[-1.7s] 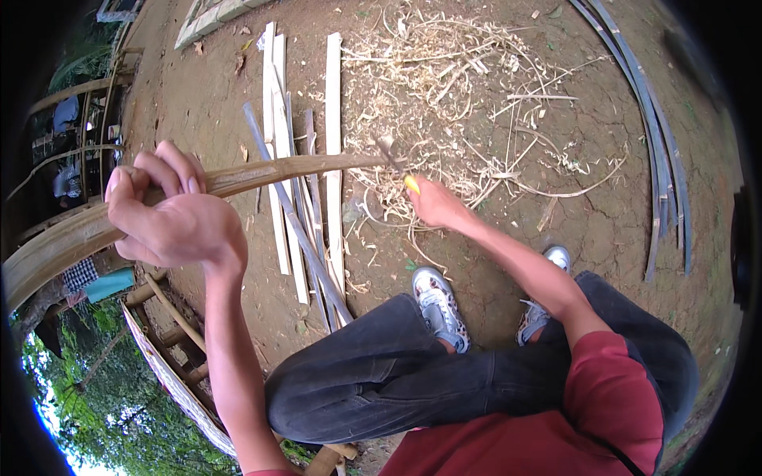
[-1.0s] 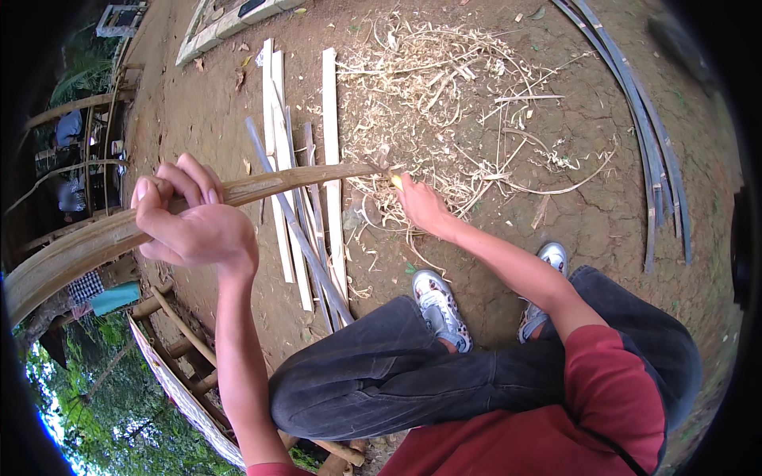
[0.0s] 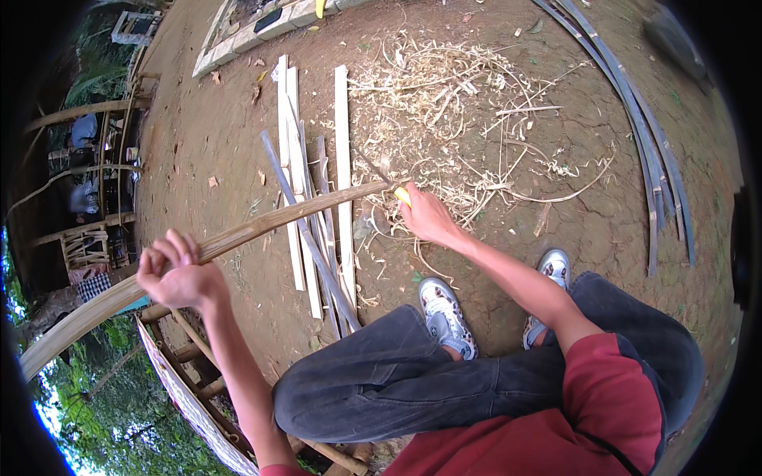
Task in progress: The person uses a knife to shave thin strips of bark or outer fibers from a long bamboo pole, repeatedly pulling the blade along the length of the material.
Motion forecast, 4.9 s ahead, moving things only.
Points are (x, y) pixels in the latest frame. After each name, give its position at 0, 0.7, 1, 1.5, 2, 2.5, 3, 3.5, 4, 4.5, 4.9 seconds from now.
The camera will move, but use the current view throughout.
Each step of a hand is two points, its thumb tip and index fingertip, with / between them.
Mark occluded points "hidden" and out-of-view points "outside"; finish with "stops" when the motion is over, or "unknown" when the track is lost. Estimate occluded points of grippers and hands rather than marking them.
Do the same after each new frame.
long tan bamboo slat: (232, 238) (214, 262) (215, 257) (209, 263) (212, 263) (211, 259) (208, 265) (211, 258) stops
yellow-handled knife: (394, 187) (382, 177) (373, 218) (379, 229) (355, 207) (357, 215) (355, 212) (357, 211) (371, 220) (355, 195) (364, 203)
left hand: (141, 257)/(163, 272) (125, 271)/(145, 292) (121, 267)/(144, 287) (122, 270)/(145, 290) (123, 276)/(144, 293) (122, 271)/(143, 288) (123, 269)/(146, 288) (123, 267)/(145, 286) (124, 264)/(138, 282) (123, 287)/(135, 270) (118, 276)/(132, 270)
right hand: (403, 202)/(409, 193) (396, 200)/(399, 190) (387, 233)/(388, 220) (388, 239)/(393, 234) (372, 231)/(377, 225) (367, 234)/(371, 221) (368, 232)/(374, 223) (366, 231)/(373, 227) (379, 231)/(385, 228) (368, 221)/(375, 218) (376, 230)/(382, 223)

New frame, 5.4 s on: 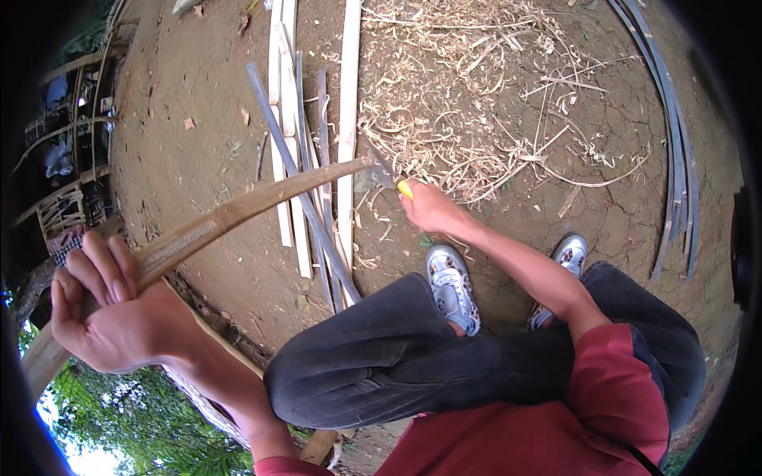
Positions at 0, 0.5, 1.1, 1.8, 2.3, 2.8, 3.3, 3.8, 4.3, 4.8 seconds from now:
long tan bamboo slat: (185, 239) (183, 254) (186, 253) (188, 239) (190, 253) (193, 238) (192, 244) (190, 239) (201, 174) (316, 49)
yellow-handled knife: (395, 178) (386, 184) (371, 155) (381, 178) (373, 155) (387, 176) (377, 155) (384, 173) (468, 87) (475, 108)
left hand: (65, 307)/(81, 293) (60, 289)/(101, 318) (61, 294)/(105, 325) (48, 285)/(92, 314) (56, 302)/(97, 324) (60, 283)/(93, 315) (53, 299)/(91, 325) (57, 291)/(92, 320) (43, 200)/(78, 237) unknown
right hand: (403, 190)/(410, 188) (395, 199)/(399, 198) (382, 183)/(387, 160) (388, 192)/(392, 190) (384, 184)/(387, 178) (392, 191)/(395, 184) (385, 178)/(392, 171) (394, 188)/(397, 180) (472, 113)/(474, 111) (485, 126)/(487, 120)

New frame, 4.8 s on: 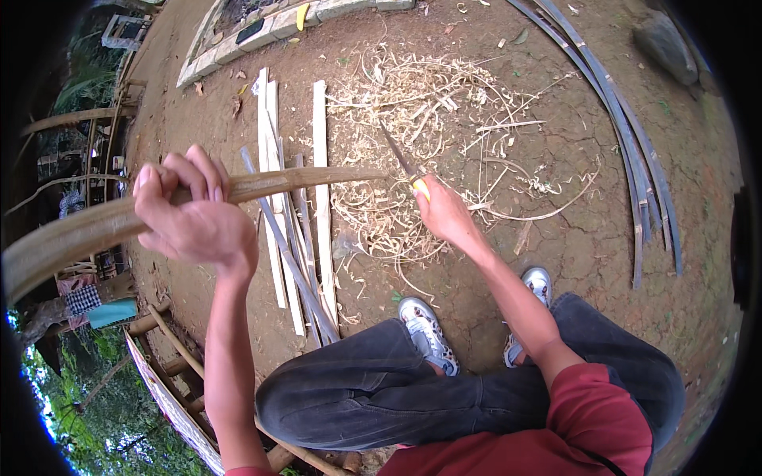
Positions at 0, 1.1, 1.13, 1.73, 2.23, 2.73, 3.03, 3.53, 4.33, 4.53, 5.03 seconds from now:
long tan bamboo slat: (240, 188) (236, 210) (240, 207) (237, 202) (236, 200) (236, 205) (239, 205) (238, 196) (238, 201) (238, 195) (237, 210)
yellow-handled knife: (411, 175) (386, 181) (389, 176) (392, 183) (396, 192) (385, 175) (385, 177) (395, 179) (394, 184) (396, 184) (386, 169)
left hand: (141, 174)/(174, 197) (135, 218)/(163, 243) (136, 217)/(164, 243) (133, 208)/(164, 236) (132, 207)/(162, 236) (136, 211)/(163, 241) (132, 212)/(164, 240) (141, 198)/(163, 230) (140, 202)/(166, 229) (140, 201)/(166, 228) (136, 217)/(167, 239)
right hand: (420, 190)/(425, 183) (396, 193)/(400, 193) (397, 191)/(400, 191) (401, 195)/(404, 193) (400, 197)/(404, 196) (397, 195)/(402, 194) (396, 194)/(400, 193) (406, 194)/(409, 187) (404, 195)/(405, 191) (403, 194)/(403, 187) (399, 189)/(399, 188)

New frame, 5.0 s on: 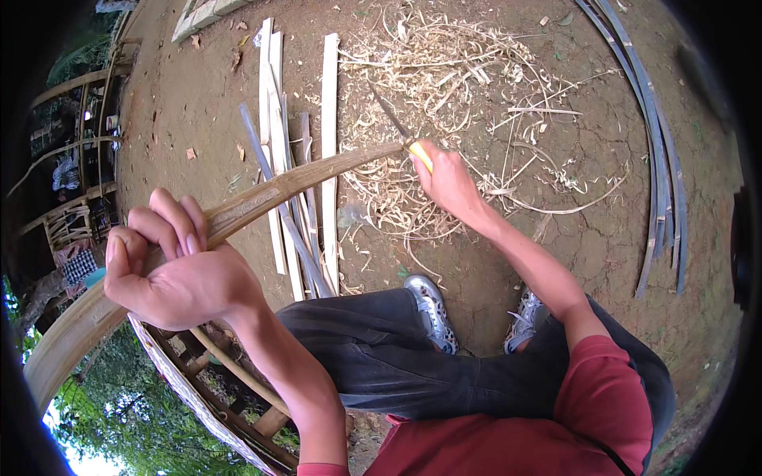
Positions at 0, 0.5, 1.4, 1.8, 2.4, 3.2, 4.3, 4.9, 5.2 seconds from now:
long tan bamboo slat: (236, 212) (231, 203) (228, 216) (231, 208) (231, 219) (229, 219) (222, 220) (218, 236) (199, 254)
yellow-handled knife: (407, 138) (420, 160) (416, 149) (425, 160) (410, 130) (412, 131) (423, 154) (424, 141) (440, 107)
left hand: (107, 240)/(150, 259) (113, 227)/(146, 256) (124, 243)/(146, 267) (120, 248)/(141, 267) (126, 257)/(141, 277) (123, 252)/(144, 273) (121, 254)/(142, 275) (124, 265)/(157, 275) (113, 318)/(137, 331)
right hand: (421, 163)/(420, 160) (427, 167)/(427, 166) (430, 168)/(432, 167) (430, 168)/(430, 167) (421, 151)/(427, 148) (423, 151)/(429, 150) (430, 164)/(436, 161) (432, 155)/(439, 152) (426, 139)/(435, 129)

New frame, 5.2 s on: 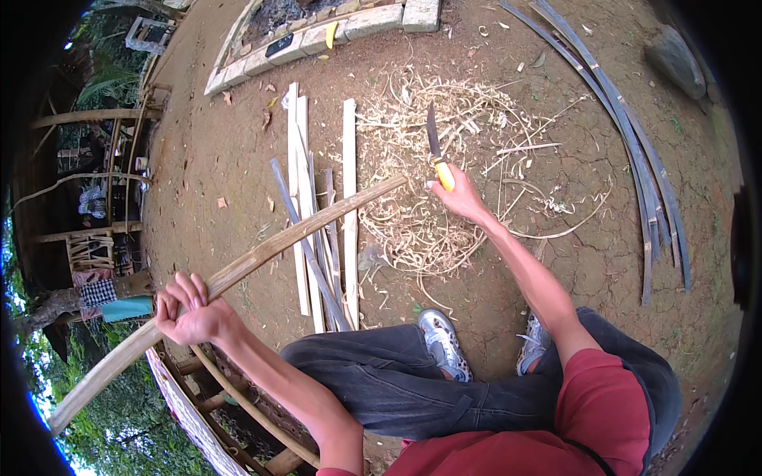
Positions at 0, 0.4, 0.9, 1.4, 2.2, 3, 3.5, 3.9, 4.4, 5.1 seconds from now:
long tan bamboo slat: (244, 264) (245, 288) (241, 278) (184, 308) (188, 320) (193, 312) (187, 315) (184, 319) stops
yellow-handled knife: (437, 158) (448, 132) (497, 131) (417, 181) (368, 248) (381, 230) (360, 242) (376, 234) (362, 233) (363, 241)
left hand: (159, 303)/(179, 319) (148, 345)/(166, 355) (159, 352)/(174, 364) (193, 279)/(214, 292) (200, 284)/(228, 294) (197, 283)/(222, 298) (195, 283)/(218, 299) stops
right hand: (427, 186)/(436, 178) (435, 163)/(441, 165) (481, 148)/(486, 156) (428, 200)/(430, 190) (382, 261)/(386, 251) (388, 255)/(391, 242) (383, 259)/(377, 234) (391, 255)/(382, 231) (380, 256)/(373, 233) (389, 256)/(381, 236)

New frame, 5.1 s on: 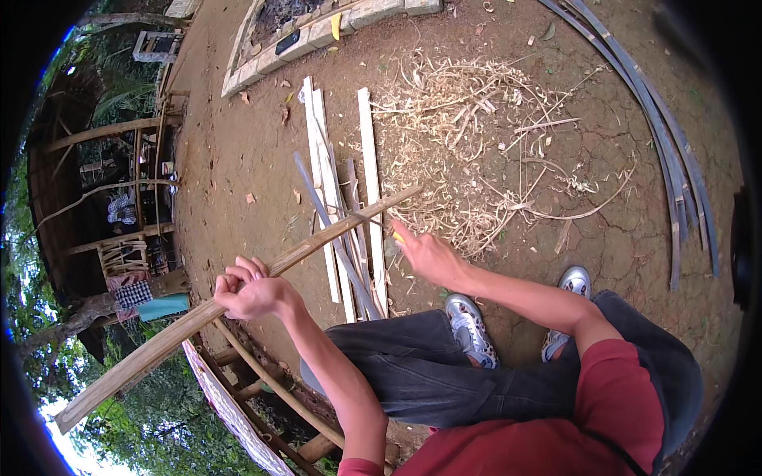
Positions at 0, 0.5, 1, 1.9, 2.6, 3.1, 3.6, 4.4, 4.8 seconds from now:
yellow-handled knife: (386, 227) (400, 220) (399, 226) (396, 222) (403, 217) (416, 211) (387, 220) (395, 225) (372, 237)
left hand: (221, 281)/(237, 290) (216, 279)/(237, 291) (220, 275)/(238, 291) (222, 274)/(248, 289) (217, 275)/(241, 290) (212, 268)/(235, 284) (214, 269)/(237, 286) (223, 273)/(246, 292) (218, 274)/(242, 293)
right hand: (412, 242)/(404, 222) (414, 235)/(407, 221) (416, 240)/(414, 223) (412, 238)/(409, 225) (414, 236)/(411, 214) (428, 228)/(423, 213) (402, 239)/(398, 222) (411, 242)/(409, 227) (395, 256)/(390, 231)

